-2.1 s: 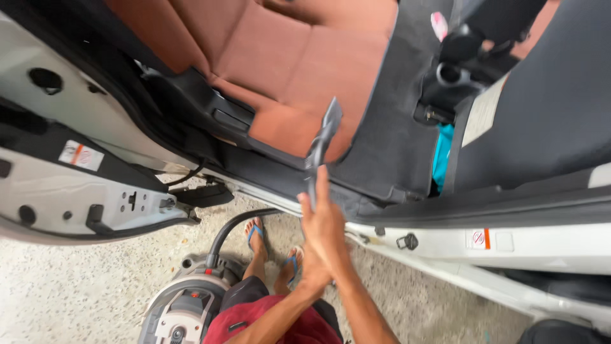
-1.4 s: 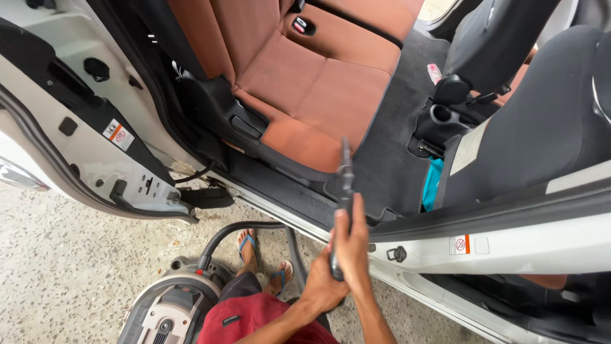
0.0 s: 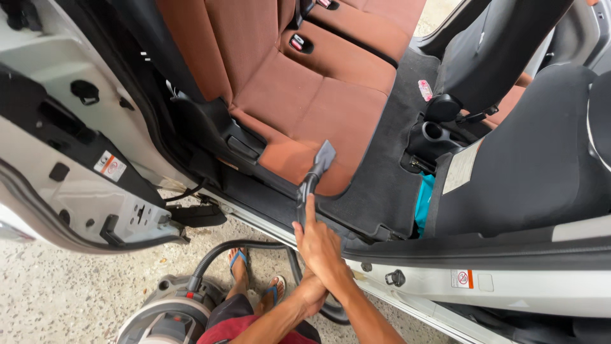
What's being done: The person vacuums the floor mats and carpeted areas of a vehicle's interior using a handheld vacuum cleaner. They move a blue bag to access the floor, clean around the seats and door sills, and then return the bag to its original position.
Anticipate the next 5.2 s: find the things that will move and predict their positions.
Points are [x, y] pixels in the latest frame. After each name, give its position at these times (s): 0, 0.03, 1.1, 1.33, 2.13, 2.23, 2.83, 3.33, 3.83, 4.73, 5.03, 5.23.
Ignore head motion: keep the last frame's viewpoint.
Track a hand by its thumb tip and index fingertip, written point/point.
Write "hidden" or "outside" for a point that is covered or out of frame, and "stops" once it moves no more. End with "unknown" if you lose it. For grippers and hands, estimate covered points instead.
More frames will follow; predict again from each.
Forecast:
black vacuum wand with crevice nozzle and hose: [308, 184] [308, 179] [293, 113] [268, 123] [308, 84] [297, 71] [304, 120] [300, 120] [277, 86] [390, 87] [337, 110] [299, 151]
left hand: [346, 215]/[341, 216] [346, 213]/[340, 214] [316, 168]/[304, 161] [311, 186]/[292, 179] [312, 149]/[297, 130] [303, 137]/[287, 117] [339, 185]/[321, 178] [352, 184]/[344, 170] [321, 143]/[313, 140] [388, 149]/[374, 135] [373, 176]/[343, 164] [347, 219]/[330, 207]
right hand: [297, 230]/[312, 202] [296, 222]/[312, 195] [285, 115]/[300, 105] [268, 141]/[273, 123] [319, 98]/[313, 106] [308, 82]/[307, 86] [320, 136]/[318, 137] [307, 143]/[312, 124] [277, 113]/[283, 92] [389, 101]/[395, 98] [333, 126]/[347, 112] [300, 183]/[310, 155]

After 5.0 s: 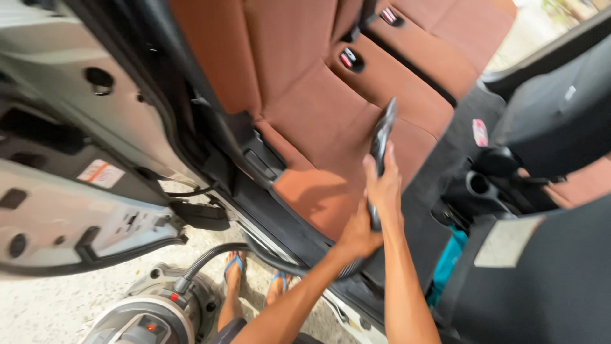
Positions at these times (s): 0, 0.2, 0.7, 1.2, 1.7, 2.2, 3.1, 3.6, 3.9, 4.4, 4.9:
black vacuum wand with crevice nozzle and hose: [379, 148] [324, 184] [268, 239] [349, 326] outside [406, 264] [429, 194] stops
turquoise blue bag: [449, 263] [449, 263] [449, 263] [449, 263] [449, 263] [449, 263] [449, 263] [449, 263] [443, 255] [419, 219] [440, 158]
left hand: [401, 238]/[370, 208] [357, 277]/[341, 253] outside/[267, 339] outside [272, 340]/outside [375, 269]/[416, 264] [428, 215]/[427, 206] [433, 206]/[428, 203] [428, 210]/[428, 204] stops
right hand: [370, 166]/[390, 152] [314, 224]/[334, 193] [247, 329]/[261, 301] outside outside [364, 288]/[366, 286] [447, 258]/[452, 277] [447, 268]/[440, 279] [441, 265]/[437, 266] [398, 229]/[394, 228] [431, 186]/[419, 183]

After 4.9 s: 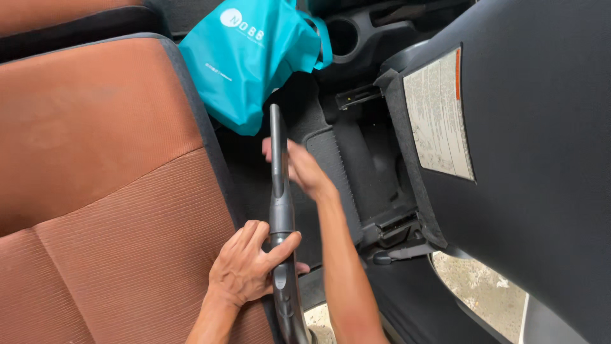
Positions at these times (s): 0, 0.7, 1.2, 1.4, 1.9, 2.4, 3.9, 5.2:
black vacuum wand with crevice nozzle and hose: [281, 218] [360, 209] [386, 162] [389, 162] [397, 179] [376, 187] [325, 201] [268, 186]
turquoise blue bag: [250, 57] [250, 57] [250, 57] [250, 57] [250, 57] [250, 57] [250, 57] [263, 110]
left hand: [311, 270]/[297, 242] [289, 253]/[286, 222] [288, 252]/[285, 225] [286, 250]/[285, 225] [291, 252]/[276, 246] [292, 254]/[270, 250] [283, 258]/[295, 212] [289, 240]/[290, 227]
right hand: [280, 150]/[266, 154] [348, 243]/[366, 227] [380, 180]/[377, 176] [393, 176]/[375, 176] [402, 198]/[386, 195] [372, 208]/[359, 205] [320, 240]/[336, 218] [272, 114]/[282, 122]

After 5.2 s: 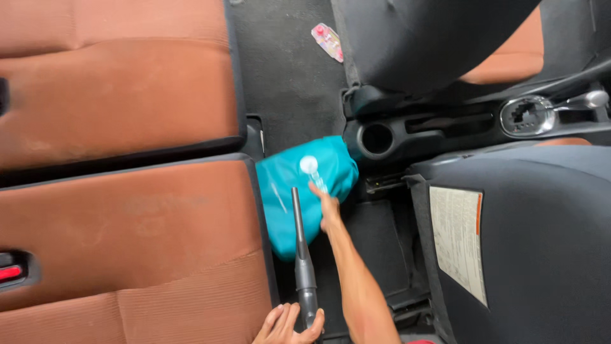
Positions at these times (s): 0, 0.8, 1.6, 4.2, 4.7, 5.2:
black vacuum wand with crevice nozzle and hose: [305, 272] [305, 275] [330, 343] hidden hidden outside
turquoise blue bag: [304, 189] [400, 217] [409, 234] [409, 234] [409, 234] hidden
brown and grey folding car seat: [138, 258] [138, 258] [138, 258] [227, 343] outside outside
left hand: [317, 328]/[319, 315] [312, 327]/[322, 314] outside/[267, 332] outside outside unknown
right hand: [310, 191]/[316, 194] [422, 255]/[419, 242] outside unknown

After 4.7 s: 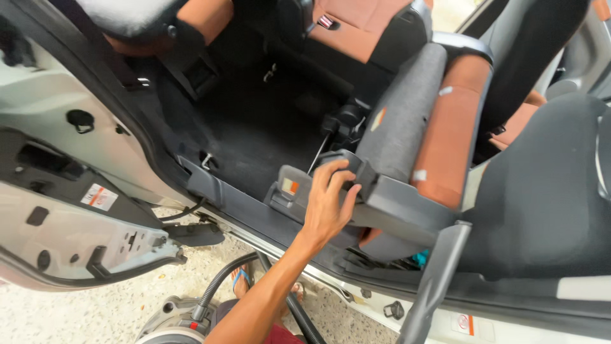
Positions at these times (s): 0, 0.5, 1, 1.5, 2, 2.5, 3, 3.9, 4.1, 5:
black vacuum wand with crevice nozzle and hose: hidden [254, 205] [268, 175] [280, 173] [269, 149] [262, 136] [236, 120] [237, 90] [232, 82] [270, 97]
brown and grey folding car seat: [415, 148] [374, 150] stops

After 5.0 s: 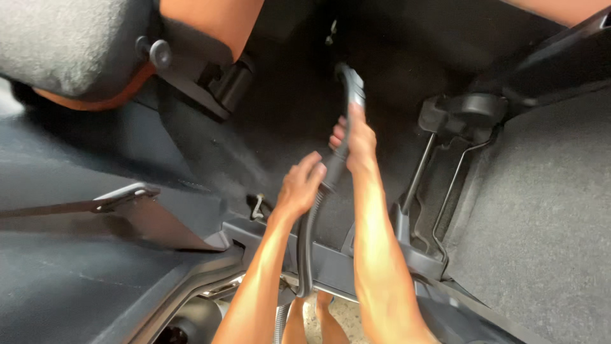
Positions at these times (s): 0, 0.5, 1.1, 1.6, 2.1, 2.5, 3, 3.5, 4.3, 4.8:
black vacuum wand with crevice nozzle and hose: [354, 103] [398, 100] [356, 113] [429, 103] [430, 108] [422, 182] [393, 166] [412, 216] [467, 180] [437, 212]
left hand: [325, 167]/[321, 159] [218, 1]/outside [232, 11]/outside [230, 8]/outside [232, 12]/outside [218, 15]/outside [374, 209]/[370, 215] [382, 255]/[378, 269] [456, 205]/[420, 212] [413, 235]/[400, 256]
right hand: [352, 108]/[340, 125] [391, 108]/[380, 133] [343, 128]/[360, 142] [420, 114]/[406, 136] [415, 127]/[409, 142] [414, 196]/[395, 209] [381, 188]/[371, 196] [396, 240]/[383, 242] [457, 200]/[424, 187] [421, 221]/[403, 228]

